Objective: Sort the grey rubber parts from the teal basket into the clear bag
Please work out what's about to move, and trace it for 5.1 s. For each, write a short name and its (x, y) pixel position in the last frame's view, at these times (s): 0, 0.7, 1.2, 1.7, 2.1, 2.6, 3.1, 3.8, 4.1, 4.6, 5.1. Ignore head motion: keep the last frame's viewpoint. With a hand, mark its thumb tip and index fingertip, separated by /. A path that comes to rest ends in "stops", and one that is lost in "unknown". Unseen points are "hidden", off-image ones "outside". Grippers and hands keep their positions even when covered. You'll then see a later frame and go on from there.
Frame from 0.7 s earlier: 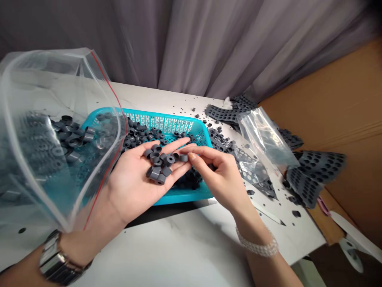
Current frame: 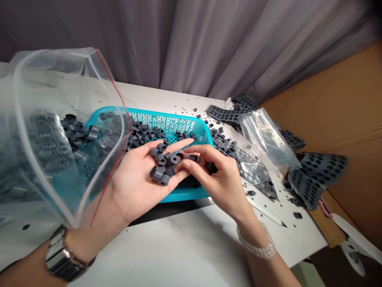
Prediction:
handful of grey rubber parts: (164, 164) (166, 166) (165, 165) (165, 166) (165, 168) (164, 168) (166, 164) (141, 143) (137, 144) (147, 157) (155, 156)
small bunch of grey rubber parts: (211, 167) (213, 165) (215, 170) (208, 175) (208, 172) (208, 169) (209, 167) (177, 154) (186, 141) (188, 138) (192, 136)
left hand: (167, 142)/(185, 140) (169, 144)/(186, 141) (167, 144)/(185, 142) (168, 144)/(186, 140) (173, 148)/(181, 146) (172, 148)/(190, 145) (169, 142)/(184, 138) (141, 122)/(162, 108) (146, 130)/(151, 112) (160, 132)/(167, 135) (168, 137)/(176, 134)
right hand: (184, 160)/(181, 155) (192, 151)/(191, 156) (190, 164)/(186, 164) (184, 167)/(177, 158) (190, 158)/(181, 157) (202, 160)/(190, 163) (206, 145)/(194, 149) (177, 136)/(178, 137) (185, 129)/(191, 131) (191, 126)/(196, 129) (195, 122)/(200, 127)

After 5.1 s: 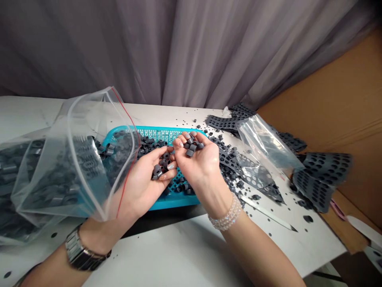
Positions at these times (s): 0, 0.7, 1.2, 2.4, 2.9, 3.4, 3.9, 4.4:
handful of grey rubber parts: (161, 166) (162, 159) (146, 165) (146, 150) (150, 149) (147, 155) (150, 154) (152, 155)
small bunch of grey rubber parts: (192, 146) (187, 146) (177, 144) (177, 147) (173, 154) (181, 147) (184, 147) (186, 145)
left hand: (171, 149)/(177, 145) (186, 158)/(184, 154) (167, 142)/(160, 149) (159, 133)/(152, 141) (170, 145)/(173, 148) (152, 137)/(167, 132) (147, 140)/(157, 129) (150, 138)/(159, 125)
right hand: (193, 133)/(199, 138) (190, 132)/(190, 140) (174, 125)/(179, 137) (171, 138)/(172, 135) (171, 143)/(174, 143) (176, 133)/(178, 135) (177, 129)/(179, 137) (166, 147)/(169, 151)

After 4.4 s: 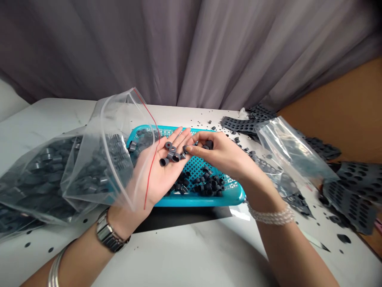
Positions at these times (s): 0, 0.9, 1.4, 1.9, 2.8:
handful of grey rubber parts: (171, 154) (168, 154) (169, 154) (170, 155) (162, 153)
small bunch of grey rubber parts: (207, 146) (209, 150) (206, 155) (199, 152) (188, 168)
left hand: (170, 138)/(178, 125) (165, 135)/(179, 126) (167, 137)/(180, 127) (164, 134)/(178, 127) (151, 135)/(163, 126)
right hand: (187, 147)/(189, 151) (193, 136)/(199, 137) (188, 139)/(191, 145) (174, 149)/(196, 166) (183, 149)/(186, 155)

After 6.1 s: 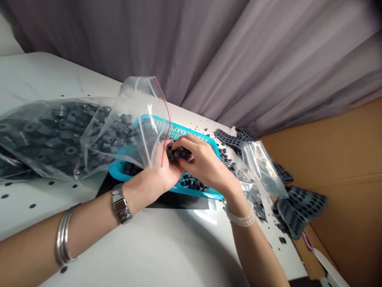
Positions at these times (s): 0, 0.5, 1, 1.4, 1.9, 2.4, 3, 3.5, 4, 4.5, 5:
handful of grey rubber parts: (177, 153) (180, 154) (182, 160) (183, 159) (182, 160) (181, 162) (179, 161) (180, 161) (180, 162) (179, 159) (178, 158)
few grey rubber parts: hidden hidden hidden hidden hidden (210, 141) (212, 141) (214, 145) (216, 150) (218, 155) (212, 150)
right hand: (186, 158)/(171, 152) (209, 146)/(197, 140) (209, 148)/(203, 137) (203, 145)/(200, 148) (210, 138)/(204, 150) (212, 137)/(207, 134) (215, 141)/(217, 133) (205, 142)/(201, 139) (203, 142)/(204, 149) (208, 140)/(206, 146) (211, 143)/(212, 145)

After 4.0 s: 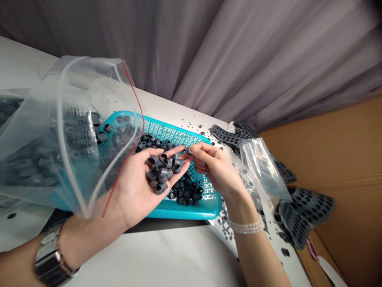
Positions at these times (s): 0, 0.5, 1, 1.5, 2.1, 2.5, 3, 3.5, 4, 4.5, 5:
handful of grey rubber parts: (163, 171) (163, 167) (161, 166) (158, 165) (158, 165) (160, 163) (161, 163) (162, 165) (161, 165) (161, 163) (161, 162)
few grey rubber parts: (207, 156) (209, 163) (202, 156) (203, 157) (205, 160) (203, 163) (205, 163) (206, 162) (206, 166) (205, 169) (204, 171)
left hand: (167, 150)/(175, 145) (161, 148)/(174, 144) (158, 147)/(172, 142) (156, 146)/(167, 141) (155, 147)/(166, 142) (154, 144)/(171, 137) (154, 145)/(168, 138) (157, 144)/(175, 139) (159, 144)/(176, 139) (156, 144)/(174, 137) (158, 141)/(177, 134)
right hand: (191, 146)/(193, 155) (196, 144)/(195, 151) (201, 147)/(202, 150) (206, 137)/(203, 145) (211, 143)/(197, 143) (174, 160)/(175, 157) (186, 149)/(181, 146) (182, 150)/(181, 145) (178, 160)/(175, 157) (184, 151)/(176, 149) (178, 160)/(171, 148)

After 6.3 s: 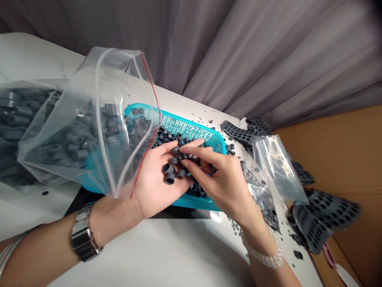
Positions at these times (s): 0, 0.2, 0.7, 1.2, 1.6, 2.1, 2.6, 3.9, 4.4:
handful of grey rubber parts: (177, 166) (178, 165) (178, 167) (181, 164) (180, 155) (181, 154) (184, 162) (186, 169) (190, 169)
few grey rubber parts: (212, 169) (215, 166) (215, 173) (215, 169) (212, 185) (209, 191) (204, 197) (233, 184) (240, 173)
left hand: (181, 143)/(199, 138) (182, 145)/(197, 138) (181, 145)/(198, 141) (182, 147)/(199, 139) (176, 136)/(195, 129) (176, 136)/(194, 125) (180, 146)/(200, 138) (193, 148)/(200, 151) (200, 153)/(205, 150)
right hand: (187, 161)/(179, 151) (191, 156)/(184, 153) (186, 166)/(178, 155) (188, 156)/(185, 159) (178, 171)/(178, 167) (170, 195)/(159, 177) (185, 178)/(170, 167) (203, 166)/(198, 165) (213, 159)/(208, 163)

